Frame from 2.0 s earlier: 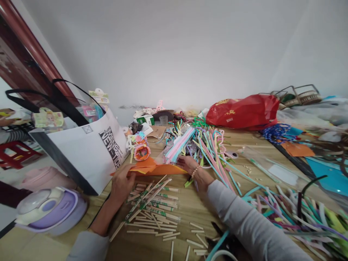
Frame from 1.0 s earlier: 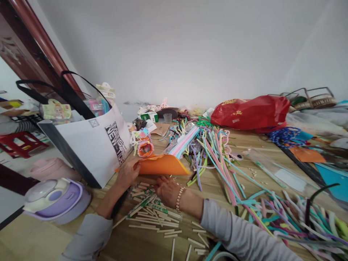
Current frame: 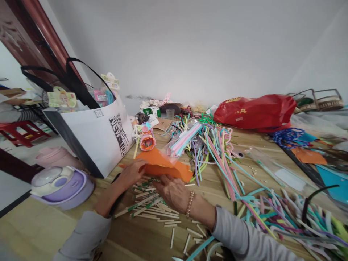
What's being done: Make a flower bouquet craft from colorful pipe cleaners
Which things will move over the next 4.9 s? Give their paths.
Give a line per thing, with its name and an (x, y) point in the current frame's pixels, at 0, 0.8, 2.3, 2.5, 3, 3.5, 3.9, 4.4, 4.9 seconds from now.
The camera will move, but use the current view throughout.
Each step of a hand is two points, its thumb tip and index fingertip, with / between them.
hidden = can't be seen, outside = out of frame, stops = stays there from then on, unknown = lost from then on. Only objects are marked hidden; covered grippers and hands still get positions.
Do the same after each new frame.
black smartphone: (115, 201) (115, 201) (115, 201) (115, 201) (115, 201) (122, 195) (119, 202) (113, 205) (113, 200)
bunch of wrapped chopsticks: (148, 201) (145, 203) (154, 198) (155, 199) (155, 194) stops
left hand: (144, 167)/(150, 165) (143, 182)/(156, 172) (161, 182)/(160, 164) (159, 181)/(159, 164) (148, 175)/(144, 161) (129, 179)/(122, 167) (124, 188)/(116, 175) (114, 211)/(99, 198) (115, 205)/(97, 197)
right hand: (157, 192)/(155, 187) (154, 210)/(150, 189) (154, 215)/(153, 195) (154, 214)/(153, 196) (155, 216)/(154, 197) (155, 217)/(153, 197) (156, 214)/(154, 197) (169, 200)/(162, 191) (170, 197)/(165, 190)

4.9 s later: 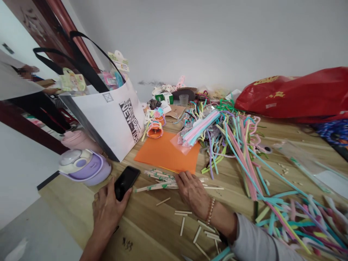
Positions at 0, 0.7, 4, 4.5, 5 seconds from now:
black smartphone: (123, 186) (122, 186) (116, 209) stops
left hand: (128, 187)/(113, 178) (128, 185)/(109, 176) (105, 221)/(114, 214) unknown

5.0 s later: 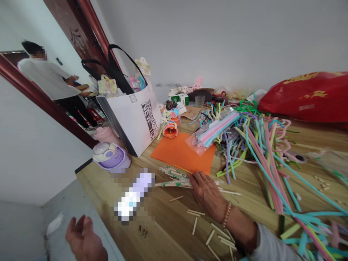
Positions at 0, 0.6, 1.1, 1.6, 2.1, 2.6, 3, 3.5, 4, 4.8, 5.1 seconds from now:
bunch of wrapped chopsticks: (178, 178) (178, 178) (178, 178) (178, 178) (178, 178) (178, 178) (180, 178) (189, 180) stops
left hand: (87, 217)/(74, 217) (136, 204)/(112, 192) (134, 205)/(113, 195) (134, 203)/(115, 193) (162, 201)/(161, 186) (187, 193)/(197, 170) (189, 189)/(197, 168) (191, 187)/(201, 172) (191, 191)/(198, 172) (191, 194)/(197, 171) (193, 193)/(197, 172)
right hand: (193, 187)/(189, 177) (194, 186)/(189, 177) (194, 186)/(189, 177) (193, 186)/(188, 177) (194, 187)/(189, 178) (193, 186)/(190, 177) (197, 191)/(193, 174) (210, 190)/(207, 182) (210, 192)/(208, 183) (208, 196)/(206, 182) (205, 194)/(200, 185)

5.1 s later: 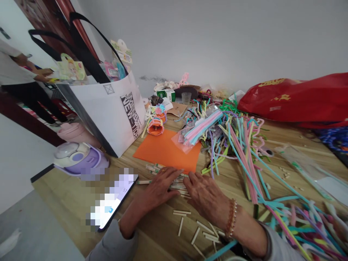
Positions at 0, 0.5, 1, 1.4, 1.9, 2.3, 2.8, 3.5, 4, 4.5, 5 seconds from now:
left hand: (180, 193)/(183, 172) (179, 189)/(185, 173) (177, 192)/(184, 172) (177, 193)/(185, 172) (177, 189)/(182, 168) (165, 204)/(165, 181) (114, 209)/(92, 197) (119, 204)/(97, 192) stops
right hand: (191, 193)/(186, 185) (191, 189)/(186, 188) (192, 190)/(190, 188) (194, 195)/(188, 178) (188, 192)/(184, 173) (189, 192)/(185, 176) stops

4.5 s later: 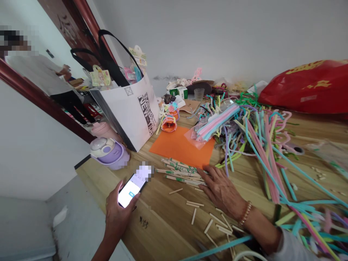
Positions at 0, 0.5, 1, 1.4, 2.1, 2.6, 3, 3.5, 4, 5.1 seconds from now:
black smartphone: (134, 187) (135, 185) (141, 181) stops
bunch of wrapped chopsticks: (182, 173) (182, 173) (182, 173) (189, 173) (191, 175) (192, 173) (194, 173) (195, 174) (185, 171) (188, 170)
left hand: (137, 192)/(122, 181) (138, 191)/(123, 179) (153, 180)/(144, 166) (190, 184)/(192, 166) (197, 188)/(199, 167) (175, 165)/(174, 154) (176, 168)/(176, 157) (184, 172)/(183, 159) (210, 192)/(216, 171) unknown
right hand: (201, 185)/(198, 171) (201, 185)/(197, 171) (201, 184)/(198, 171) (203, 183)/(200, 171) (220, 192)/(219, 180) unknown

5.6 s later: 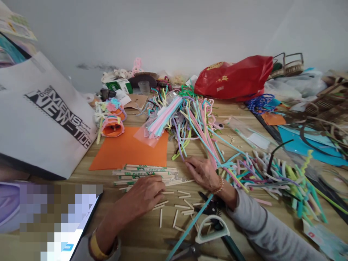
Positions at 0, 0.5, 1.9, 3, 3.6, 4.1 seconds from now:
long light-blue pipe cleaner: (197, 216) (197, 216) (166, 212) (167, 204) (239, 207) (220, 210)
short wooden stick: hidden hidden hidden (187, 174) (198, 159) (197, 165)
right hand: (187, 165)/(183, 166) (187, 164)/(184, 167) (204, 179)/(202, 179) (192, 178)/(191, 179) (201, 158)/(198, 159) (200, 163)/(198, 169)

